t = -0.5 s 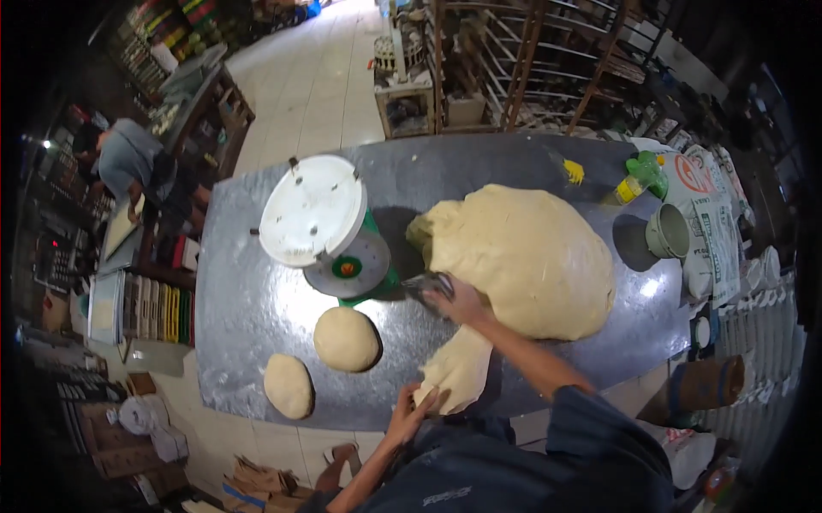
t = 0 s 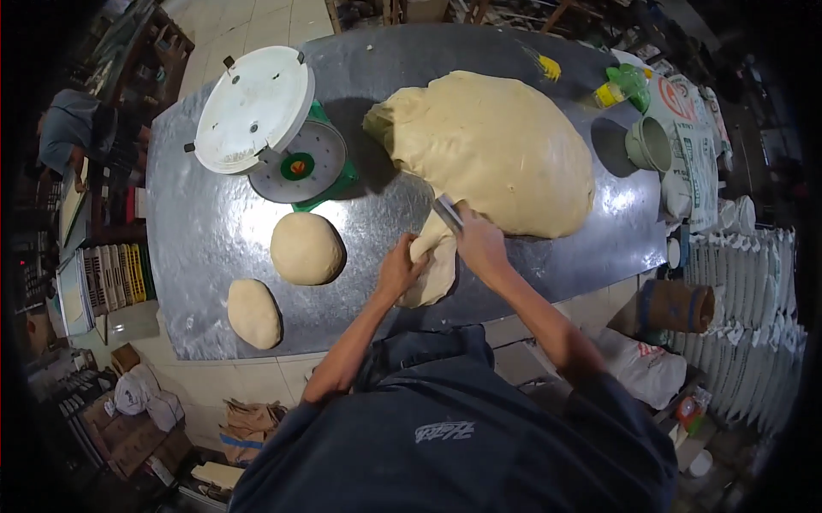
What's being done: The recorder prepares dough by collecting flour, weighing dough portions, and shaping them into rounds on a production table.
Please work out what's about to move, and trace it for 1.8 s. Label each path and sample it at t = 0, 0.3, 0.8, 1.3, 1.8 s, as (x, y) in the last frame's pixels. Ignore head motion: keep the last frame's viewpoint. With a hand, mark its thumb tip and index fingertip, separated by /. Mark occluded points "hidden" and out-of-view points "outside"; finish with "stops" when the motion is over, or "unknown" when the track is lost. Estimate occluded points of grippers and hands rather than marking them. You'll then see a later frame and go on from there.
metal dough scraper: (448, 214) (413, 207) (423, 230) (441, 130) (540, 262)
irregular dough portion: (432, 263) (414, 288) (376, 253) (268, 116) (245, 112)
left hand: (429, 258)/(415, 241) (398, 298)/(382, 289) (330, 215)/(339, 218) (228, 111)/(202, 113) (476, 270)/(460, 236)
right hand: (456, 231)/(463, 212) (419, 209)/(428, 192) (413, 233)/(413, 210) (436, 136)/(455, 117) (540, 259)/(558, 251)

